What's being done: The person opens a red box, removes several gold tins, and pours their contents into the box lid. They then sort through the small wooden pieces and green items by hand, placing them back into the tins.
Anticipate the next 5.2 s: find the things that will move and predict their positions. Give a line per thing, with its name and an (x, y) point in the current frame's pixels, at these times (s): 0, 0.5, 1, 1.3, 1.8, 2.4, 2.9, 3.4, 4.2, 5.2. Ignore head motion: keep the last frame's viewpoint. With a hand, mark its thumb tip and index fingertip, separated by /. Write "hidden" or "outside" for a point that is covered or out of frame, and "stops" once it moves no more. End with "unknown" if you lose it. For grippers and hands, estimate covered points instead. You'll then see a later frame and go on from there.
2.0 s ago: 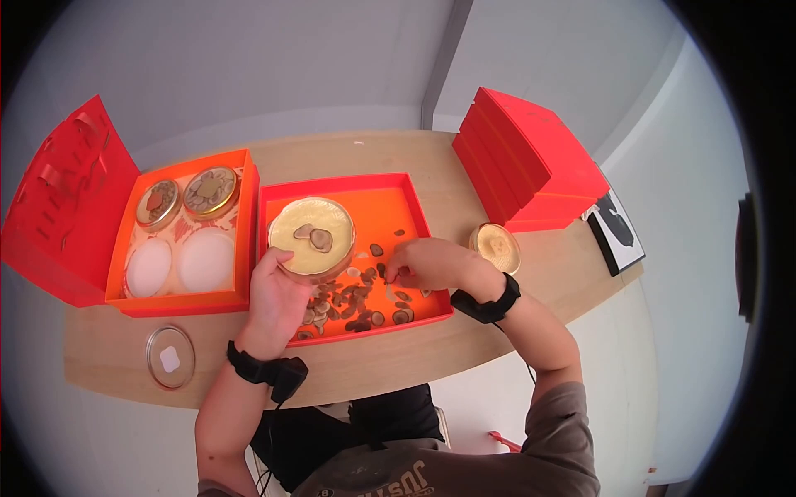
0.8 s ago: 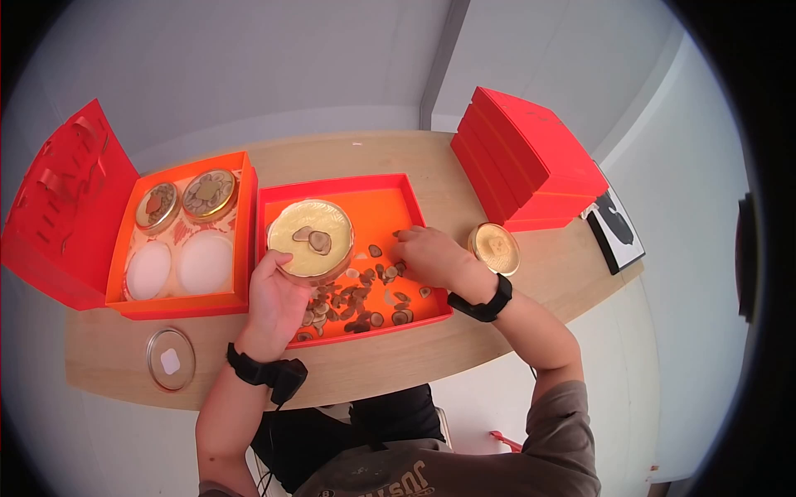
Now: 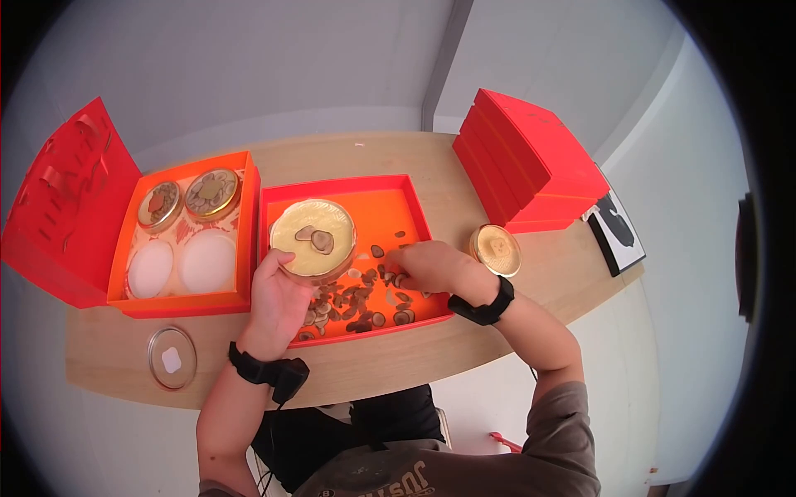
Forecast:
open gold tin with yellow lining: (312, 240) (312, 240) (313, 240) (317, 242) (329, 249) (329, 249) (328, 249) (323, 245) stops
dark-rimmed wooden slice: hidden hidden hidden (389, 255) (344, 247) (358, 240) (361, 242) (354, 235) stops
left hand: (290, 250)/(304, 225) (290, 250)/(304, 224) (290, 250)/(305, 225) (293, 251)/(310, 227) (304, 256)/(325, 229) unknown
right hand: (404, 283)/(393, 274) (404, 282)/(398, 273) (408, 283)/(405, 275) (393, 265)/(396, 258) (356, 250)/(353, 235) (377, 246)/(374, 238) (372, 251)/(374, 238) (403, 284)/(395, 275) (401, 299)/(394, 289) (408, 291)/(410, 280)

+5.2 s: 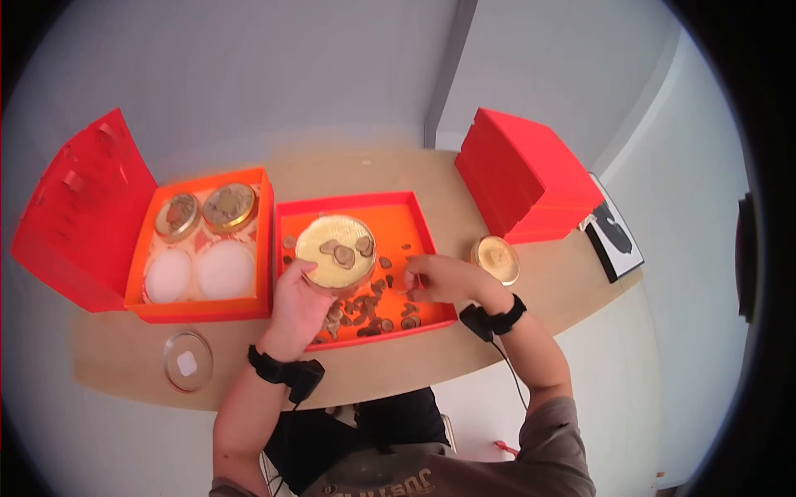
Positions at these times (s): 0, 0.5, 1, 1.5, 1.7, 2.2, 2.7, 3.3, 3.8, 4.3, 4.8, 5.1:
open gold tin with yellow lining: (336, 253) (357, 259) (367, 280) (390, 280) (402, 275) (442, 277) (443, 279) (417, 226) (422, 236) stops
dark-rimmed wooden slice: (364, 245) (387, 252) hidden hidden hidden hidden hidden hidden hidden hidden hidden hidden
small brown wooden slice: (408, 292) (432, 255) (380, 272) hidden hidden hidden hidden hidden hidden hidden hidden hidden
large pale wooden slice: (289, 242) (289, 242) (289, 242) (289, 242) (289, 242) hidden hidden hidden (380, 220) (419, 237) stops
left hand: (313, 260)/(331, 238) (334, 266)/(345, 243) (346, 280)/(365, 260) (364, 283)/(374, 264) (377, 279)/(382, 263) (321, 237)/(315, 224) (303, 233)/(290, 235) (291, 227)/(286, 228) (372, 216)/(368, 217) (409, 229)/(407, 221) (310, 215)/(313, 210) (320, 227)/(319, 222)
right hand: (413, 297)/(415, 287) (440, 269)/(451, 259) (383, 271)/(390, 263) (430, 270)/(421, 263) (440, 268)/(425, 259) (480, 273)/(467, 264) (480, 276)/(467, 268) (453, 213)/(438, 211) (457, 222)/(441, 221) stops

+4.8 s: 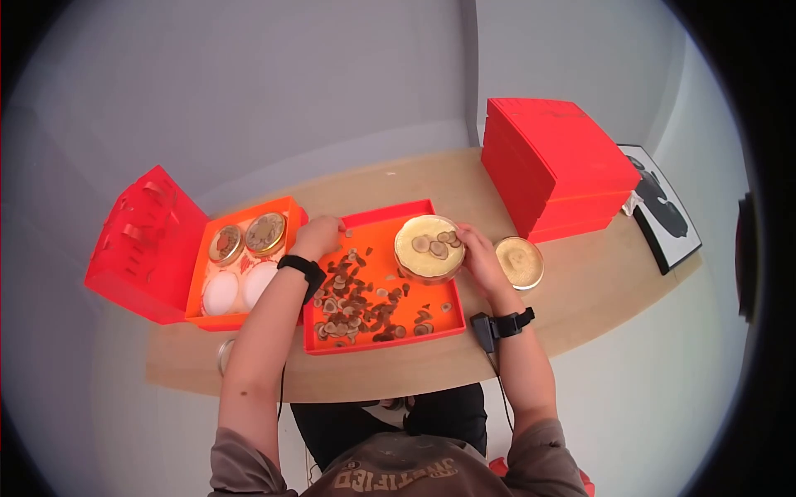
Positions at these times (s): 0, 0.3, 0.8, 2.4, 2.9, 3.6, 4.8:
left hand: (335, 233)/(339, 228) (345, 243)/(344, 238) (354, 253)/(349, 241) (350, 253)/(351, 245) (351, 250)/(356, 240) (355, 243)/(354, 242) (347, 239)/(348, 232)

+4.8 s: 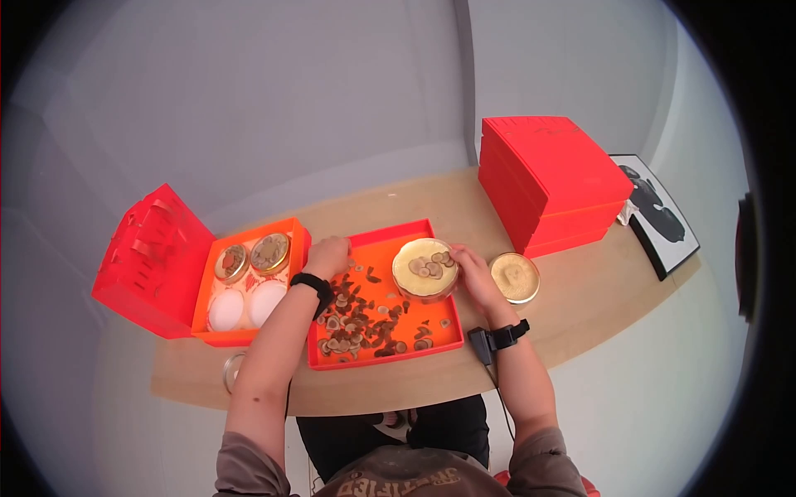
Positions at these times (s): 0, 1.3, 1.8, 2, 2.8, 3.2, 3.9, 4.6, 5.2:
large pale wooden slice: (417, 266) (417, 266) (417, 266) (415, 267) (423, 252) (424, 251) (425, 253) (422, 253) hidden
thin brown wooden slice: hidden hidden hidden hidden hidden hidden (389, 292) (381, 258) hidden
left hand: (349, 259)/(350, 251) (358, 269)/(352, 261) (355, 269)/(350, 265) (381, 250)/(371, 252) (380, 281)/(377, 276) (383, 311)/(378, 302) (389, 296)/(385, 286) (382, 262)/(377, 257) (379, 261)/(379, 259)

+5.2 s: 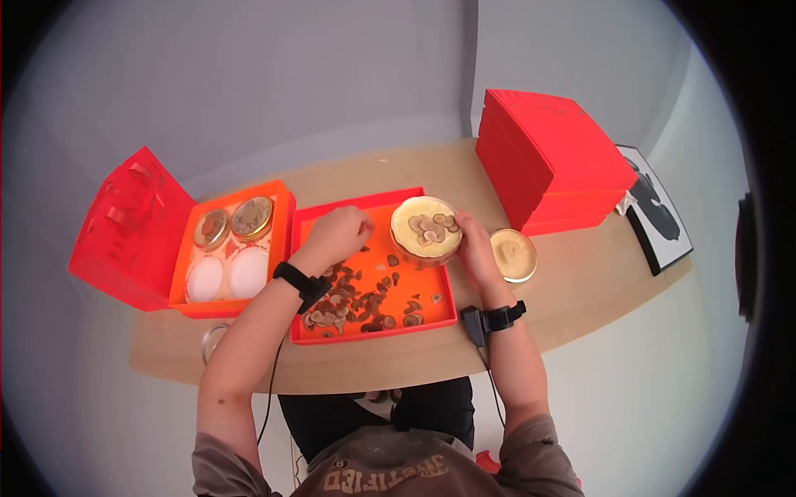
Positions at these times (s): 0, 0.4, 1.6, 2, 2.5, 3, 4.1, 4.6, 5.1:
large round ringed wooden slice: (412, 321) (412, 321) (412, 321) (412, 321) (412, 321) (412, 321) (412, 321) (410, 305) (412, 274)
left hand: (369, 229)/(369, 226) (377, 264)/(372, 259) (397, 234)/(391, 232) (389, 308)/(403, 306) (403, 309)/(411, 303) (403, 319)/(414, 308) (403, 297)/(400, 292) (408, 304)/(409, 296) (404, 308)/(402, 300)

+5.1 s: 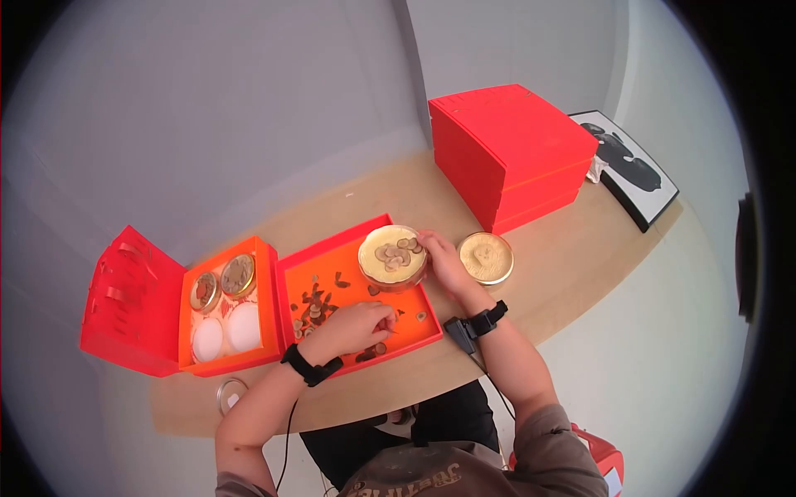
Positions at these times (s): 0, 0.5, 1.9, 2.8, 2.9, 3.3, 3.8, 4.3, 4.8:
large round ringed wooden slice: (385, 301) (373, 269) (378, 256) stops
small pale slice with dark center: (420, 317) (420, 317) (409, 323) (405, 293) (397, 266) hidden hidden hidden hidden
round brown wooden slice: hidden hidden hidden hidden hidden (380, 348) (380, 348) (379, 347) (383, 326)
left hand: (389, 333)/(386, 325) (383, 271)/(378, 265) (399, 321)/(404, 313) (399, 301)/(397, 295) (390, 272)/(389, 267) (369, 307)/(373, 305) (353, 328)/(354, 325) (376, 349)/(376, 339) (380, 337)/(373, 330)

